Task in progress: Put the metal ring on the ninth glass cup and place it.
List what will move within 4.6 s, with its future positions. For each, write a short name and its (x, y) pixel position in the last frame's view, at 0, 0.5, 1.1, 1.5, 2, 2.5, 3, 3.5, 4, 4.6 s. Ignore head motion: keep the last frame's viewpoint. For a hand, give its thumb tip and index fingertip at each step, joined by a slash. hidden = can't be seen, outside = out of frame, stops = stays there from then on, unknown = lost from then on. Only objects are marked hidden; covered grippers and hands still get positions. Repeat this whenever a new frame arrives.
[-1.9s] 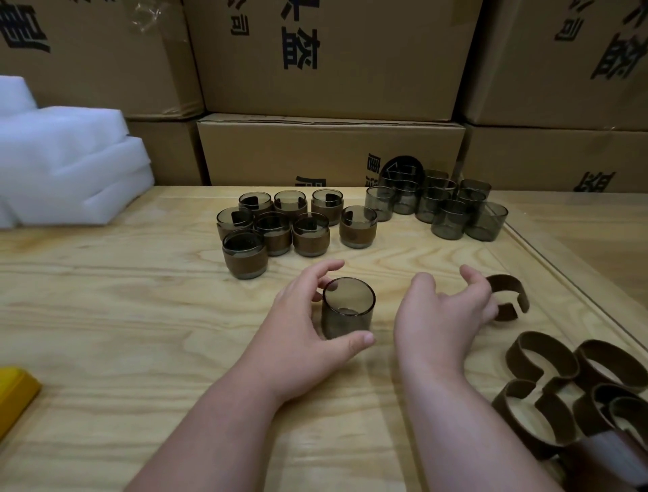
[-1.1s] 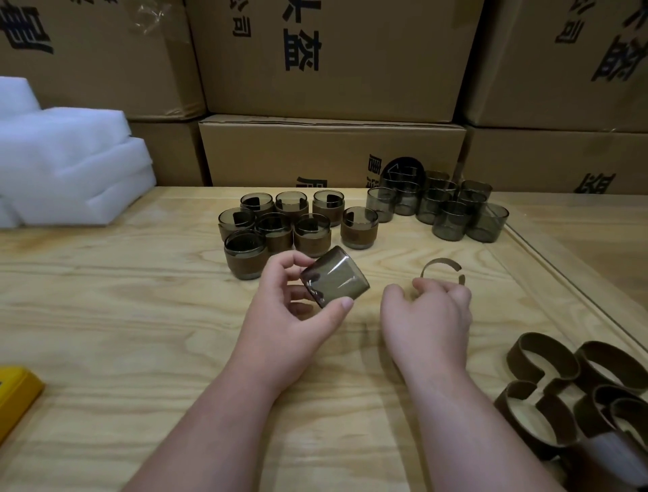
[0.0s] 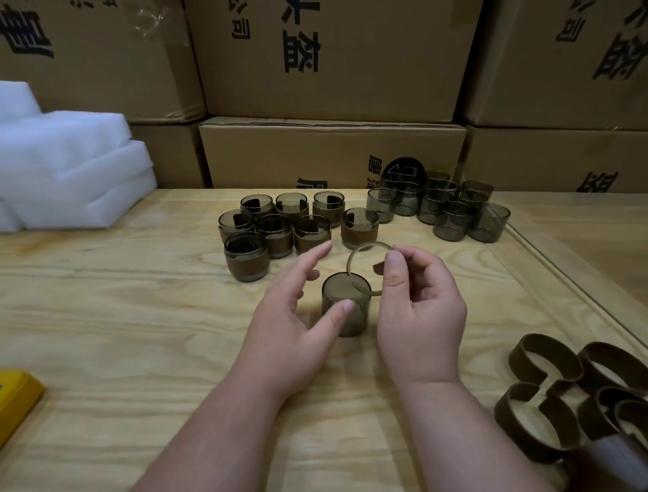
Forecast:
brown open metal ring: (372, 268) (344, 269) (338, 269) (333, 273) (344, 279) (346, 278) (348, 279) (349, 283) (348, 285) (340, 281)
left hand: (349, 309)/(331, 245) (348, 298)/(328, 263) (323, 280)/(320, 254) (337, 285)/(316, 255) (337, 296)/(331, 266) (336, 294)/(330, 264) (337, 292)/(327, 262) (347, 298)/(332, 264) (339, 300)/(328, 264) (334, 296)/(325, 269)
right hand: (393, 252)/(394, 247) (355, 274)/(355, 236) (329, 287)/(347, 250) (327, 294)/(339, 257) (344, 297)/(354, 265) (347, 292)/(357, 257) (357, 293)/(349, 270) (366, 288)/(338, 270) (355, 301)/(336, 271) (350, 295)/(348, 249)

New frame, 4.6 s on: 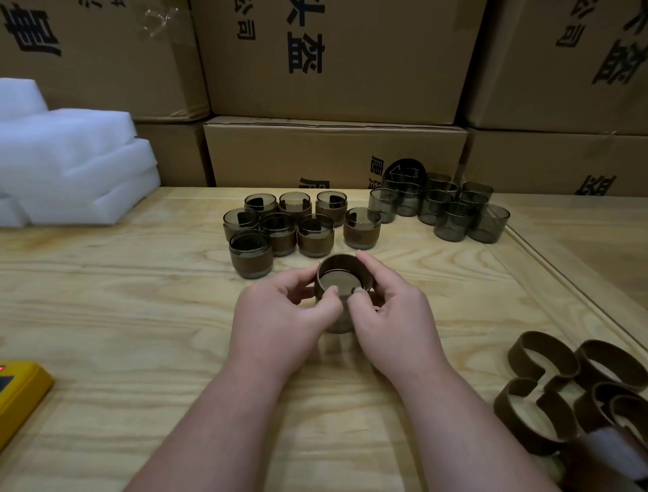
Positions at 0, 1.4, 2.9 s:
smoky glass cup: (341, 300) (350, 273) (345, 289)
left hand: (337, 293)/(329, 267) (329, 293)/(315, 251) (328, 286)/(319, 279)
right hand: (354, 292)/(351, 248) (368, 265)/(353, 257) (350, 299)/(370, 282)

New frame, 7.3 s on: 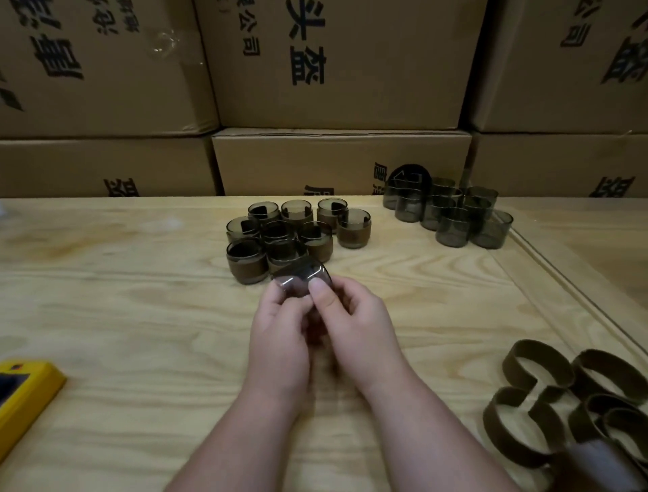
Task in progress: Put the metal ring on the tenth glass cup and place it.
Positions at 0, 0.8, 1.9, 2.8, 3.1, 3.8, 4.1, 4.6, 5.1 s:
smoky glass cup: (303, 279) (322, 284) (338, 295) (323, 283) (329, 283) (334, 285) (318, 281) (345, 292) (326, 282)
left hand: (313, 300)/(318, 281) (351, 313)/(330, 267) (332, 329)/(342, 263) (350, 306)/(335, 259) (341, 308)/(330, 258) (362, 317)/(342, 261) (347, 305)/(326, 260) (341, 317)/(348, 262) (353, 306)/(317, 263)

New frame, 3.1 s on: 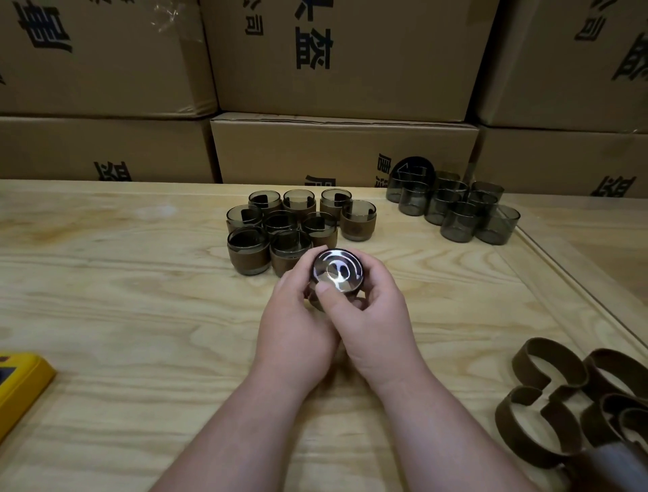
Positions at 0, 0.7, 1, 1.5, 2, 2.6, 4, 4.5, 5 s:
smoky glass cup: (337, 276) (343, 279) (326, 274) (354, 285) (334, 276) (326, 273) (359, 294) (372, 300) (398, 322)
left hand: (349, 302)/(340, 250) (372, 312)/(353, 254) (356, 299)/(334, 252) (349, 311)/(359, 255) (363, 301)/(325, 255) (321, 261)/(359, 270) (377, 309)/(372, 286) (392, 321)/(372, 286) (406, 348)/(393, 300)
right hand: (316, 290)/(334, 256) (372, 263)/(357, 266) (331, 281)/(336, 257) (324, 286)/(344, 265) (373, 266)/(363, 267) (358, 261)/(349, 270) unknown

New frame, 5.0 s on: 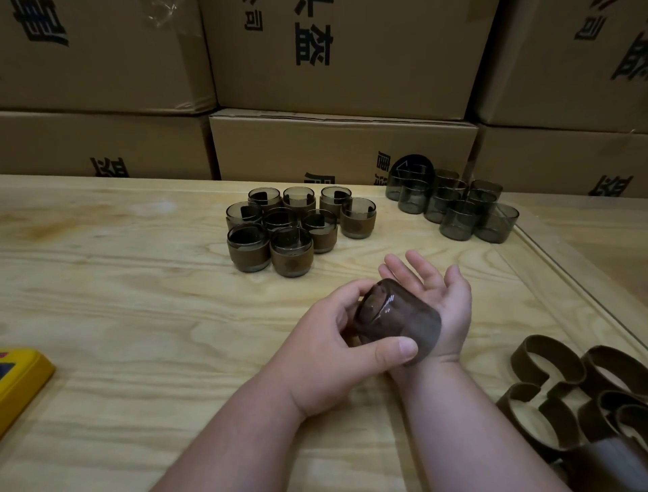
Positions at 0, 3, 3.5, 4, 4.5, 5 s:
smoky glass cup: (398, 320) (349, 317) stops
brown open metal ring: (539, 422) (321, 289) (294, 276) (295, 281) (331, 273) (346, 287)
left hand: (407, 345)/(394, 297) (282, 278)/(308, 275) (264, 267)/(291, 272) (266, 258)/(283, 269) (333, 285)/(320, 259) (356, 304)/(333, 267)
right hand: (447, 265)/(406, 253) (406, 264)/(381, 255) (362, 272)/(355, 262) (326, 290)/(316, 258) (345, 287)/(355, 261) (357, 312)/(357, 272)

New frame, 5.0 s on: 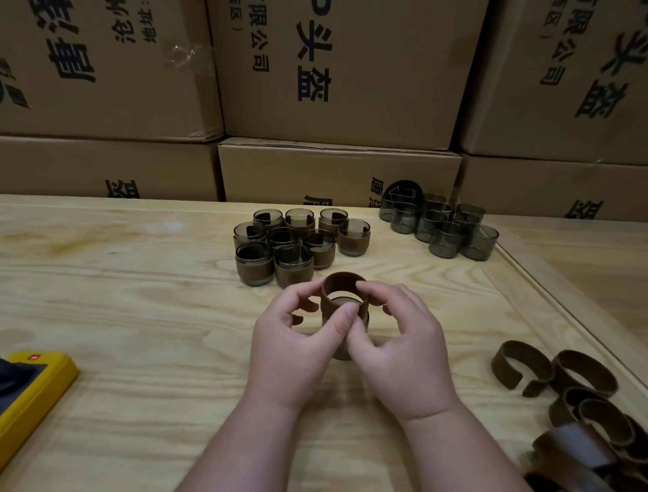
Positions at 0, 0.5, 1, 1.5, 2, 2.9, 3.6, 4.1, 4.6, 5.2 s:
smoky glass cup: (345, 328) (345, 328) (345, 328) (348, 323) (326, 308) (357, 306) (341, 296) (339, 300) (338, 299) (337, 289)
brown open metal ring: (344, 294) (346, 302) (350, 303) (348, 306) (327, 290) (357, 299) (339, 291) stops
left hand: (353, 308)/(333, 279) (343, 313)/(348, 289) (345, 320)/(357, 287) (341, 313)/(349, 291) (294, 279)/(308, 281) (356, 318)/(329, 280) (329, 287)/(320, 272) (329, 289)/(323, 280) (326, 288)/(323, 279) (325, 298)/(320, 272)
right hand: (354, 317)/(353, 282) (354, 320)/(354, 290) (358, 319)/(358, 285) (361, 313)/(359, 287) (318, 339)/(340, 270) (363, 311)/(364, 273) (367, 289)/(353, 279) (360, 295)/(355, 283) (355, 294)/(353, 282) (358, 286)/(355, 272)

